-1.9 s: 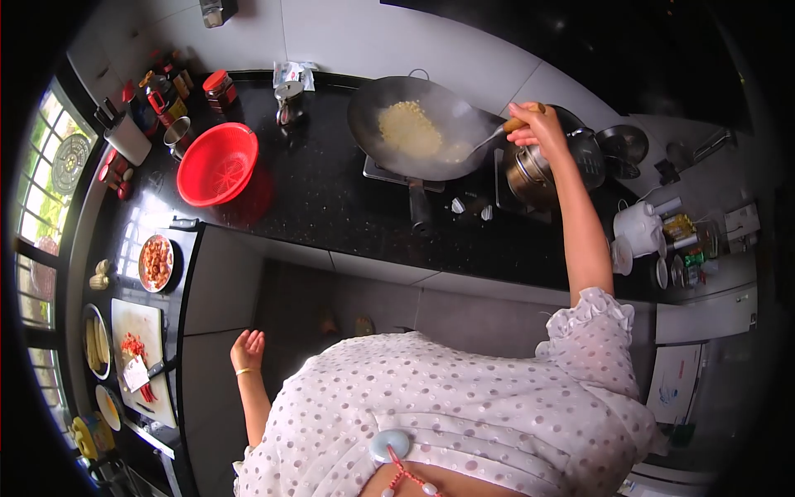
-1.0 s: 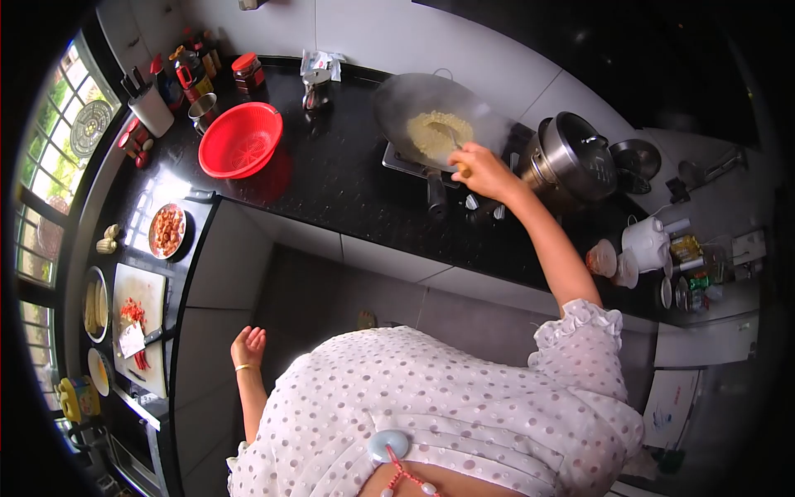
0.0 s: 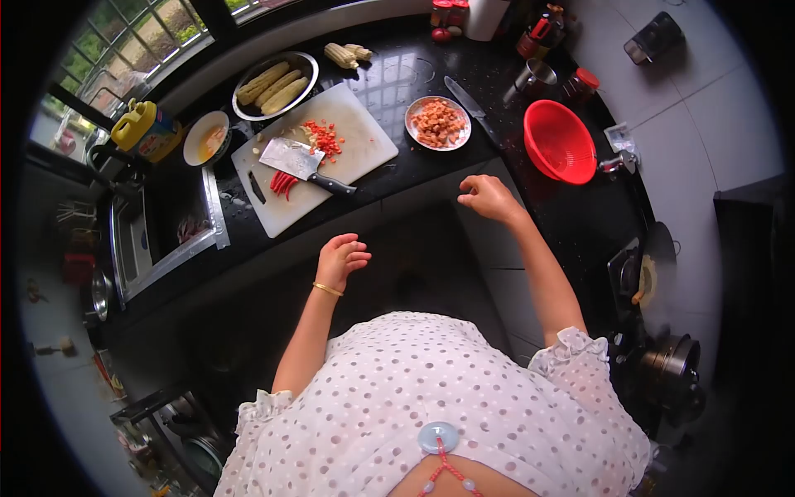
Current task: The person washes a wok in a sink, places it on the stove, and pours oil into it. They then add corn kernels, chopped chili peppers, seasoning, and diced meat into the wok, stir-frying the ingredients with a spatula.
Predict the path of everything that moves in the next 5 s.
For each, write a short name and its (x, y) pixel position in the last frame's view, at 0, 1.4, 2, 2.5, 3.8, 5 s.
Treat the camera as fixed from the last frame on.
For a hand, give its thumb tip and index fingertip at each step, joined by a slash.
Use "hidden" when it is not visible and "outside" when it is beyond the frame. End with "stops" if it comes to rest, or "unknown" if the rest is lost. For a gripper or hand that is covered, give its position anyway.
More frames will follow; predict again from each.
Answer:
cleaver with black handle: (298, 163) (361, 156) (339, 157) (328, 156) (707, 279) (345, 112)
chopped red chili and garlic: (322, 138) (322, 138) (327, 147) (329, 139) (685, 267) hidden
left hand: (355, 244)/(357, 237) (303, 136)/(296, 120) (321, 133)/(318, 113) (330, 144)/(323, 122) (696, 274)/(704, 256) (240, 120)/(251, 109)
right hand: (467, 197)/(470, 187) (355, 196)/(358, 205) (328, 199)/(333, 206) (314, 196)/(321, 202) (667, 288)/(664, 294) (367, 166)/(379, 169)

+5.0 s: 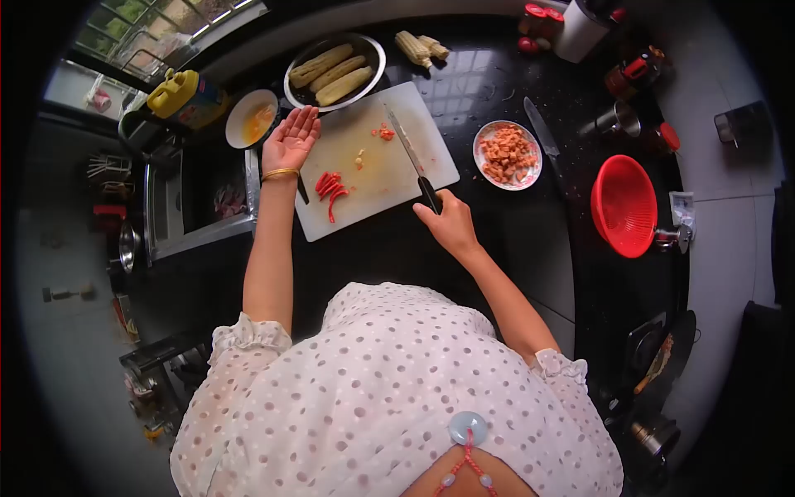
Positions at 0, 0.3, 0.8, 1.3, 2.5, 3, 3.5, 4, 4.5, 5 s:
cleaver with black handle: (409, 149) (361, 158) (415, 175) hidden hidden hidden hidden hidden hidden hidden
clear square seasoning box: (745, 159) (745, 159) (745, 159) (745, 159) (732, 133) (743, 240) (729, 331) (719, 358) (717, 350) (718, 358)
small white seasoning spoon: hidden hidden hidden hidden hidden (730, 259) (711, 342) (701, 365) (692, 370) (699, 360)
left hand: (286, 122)/(299, 110) (287, 135)/(300, 125) (524, 137)/(539, 141) (719, 349)/(715, 364) (727, 129)/(723, 133) (721, 225)/(718, 230) (707, 317)/(703, 317) (700, 343)/(695, 344) (698, 334)/(694, 335) (698, 345)/(695, 345)
right hand: (423, 207)/(436, 211) (396, 206)/(406, 196) (529, 226)/(539, 214) (709, 373)/(713, 371) (724, 320)/(728, 318) (730, 249)/(728, 257) (707, 351)/(708, 352) (698, 374)/(698, 371) (688, 379)/(688, 378) (697, 367)/(696, 365)

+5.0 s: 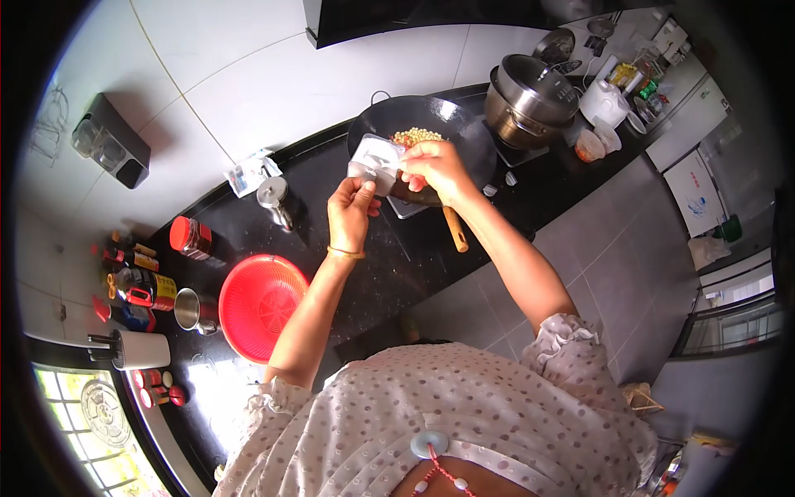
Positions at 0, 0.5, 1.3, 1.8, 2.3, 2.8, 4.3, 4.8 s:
metal spatula with wooden handle: (448, 214) (448, 214) (441, 195) (435, 148) (459, 157) (452, 163) (450, 145) (462, 150)
clear square seasoning box: (375, 164) (366, 163) (227, 189) (122, 204) (133, 185) (130, 185) (132, 174) (132, 174)
small white seasoning spoon: (395, 164) (410, 120) (286, 163) (147, 171) (142, 162) (138, 164) hidden hidden
left hand: (373, 184)/(375, 187) (364, 184)/(367, 186) (251, 197)/(259, 198) (135, 206)/(140, 206) (129, 196)/(133, 196) (125, 197)/(129, 197) (127, 193)/(125, 192) (186, 266)/(177, 251)
right hand: (406, 164)/(405, 165) (432, 123)/(431, 123) (466, 243)/(449, 239) (447, 162)/(452, 157) (469, 115)/(481, 129) (467, 108)/(471, 135) (451, 135)/(455, 135) (501, 112)/(500, 128)

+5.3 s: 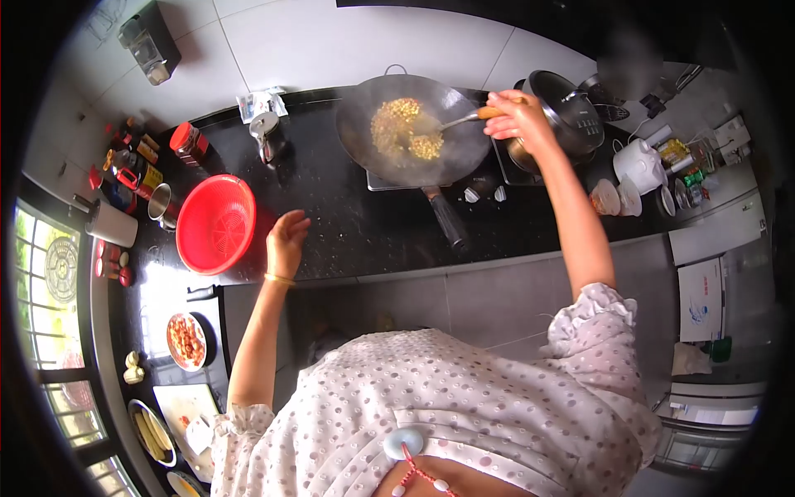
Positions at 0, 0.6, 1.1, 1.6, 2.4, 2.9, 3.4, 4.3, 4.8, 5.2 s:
metal spatula with wooden handle: (457, 122) (428, 105) (448, 143) (458, 119) (426, 94) (452, 150) (443, 159) (428, 119) (450, 114) (447, 152)
white patterned bowl for diced meat: (186, 340) (186, 340) (186, 342) (189, 341) (211, 338) (287, 285) (297, 254) (289, 224) stops
left hand: (302, 234)/(302, 213) (296, 280)/(287, 264) (205, 338)/(211, 333) (204, 340)/(201, 335) (224, 367)/(219, 360) (279, 320)/(273, 307) (286, 285)/(283, 275) (284, 254)/(282, 244) (293, 318)/(287, 312) (306, 349)/(304, 345)
right hand: (494, 93)/(493, 106) (463, 92)/(461, 92) (478, 131)/(476, 133) (476, 84)/(479, 102) (450, 83)/(451, 87) (482, 156)/(479, 155) (481, 158)/(476, 160) (461, 85)/(466, 97) (466, 112)/(467, 112) (492, 155)/(485, 155)

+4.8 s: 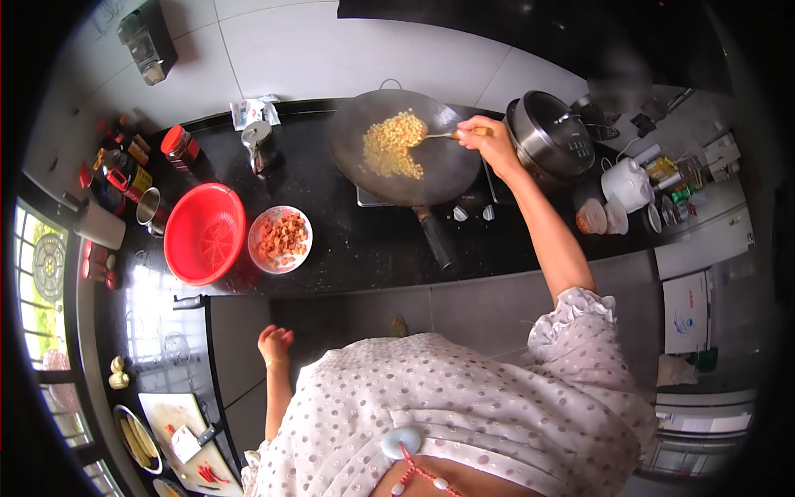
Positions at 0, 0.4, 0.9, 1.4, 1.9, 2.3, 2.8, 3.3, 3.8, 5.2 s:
metal spatula with wooden handle: (445, 135) (439, 174) (456, 189) (450, 170) (463, 152) (464, 168) (443, 139) (466, 163) (473, 163) (451, 189)
left hand: (280, 331)/(274, 325) (292, 362)/(291, 358) (288, 356)/(287, 351) (295, 368)/(296, 364) (292, 368)/(293, 371) (296, 380)/(291, 383) (296, 384)/(294, 387) (295, 375)/(292, 378) (288, 377)/(290, 375) (278, 266)/(274, 259)
right hand: (462, 134)/(461, 134) (484, 179)/(477, 178) (501, 198)/(495, 196) (478, 176)/(475, 173) (486, 111)/(485, 124) (513, 113)/(507, 133) (485, 123)/(478, 133) (499, 117)/(495, 131) (492, 138)/(494, 146) (494, 195)/(485, 193)

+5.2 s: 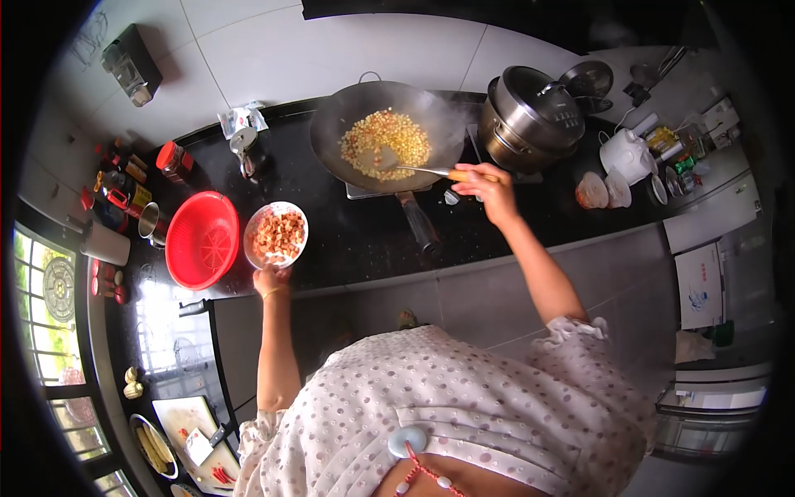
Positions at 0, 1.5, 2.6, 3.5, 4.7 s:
metal spatula with wooden handle: (429, 170) (498, 142) (497, 141) (467, 146) (392, 120)
white patterned bowl for diced meat: (276, 236) (406, 131) (399, 125) (372, 124) (272, 208)
left hand: (273, 265)/(269, 259) (373, 120)/(367, 116) (364, 109)/(357, 99) (343, 108)/(342, 99) (256, 227)/(262, 215)
right hand: (473, 171)/(465, 171) (518, 178)/(520, 175) (511, 164)/(513, 160) (485, 196)/(490, 191) (426, 80)/(431, 90)

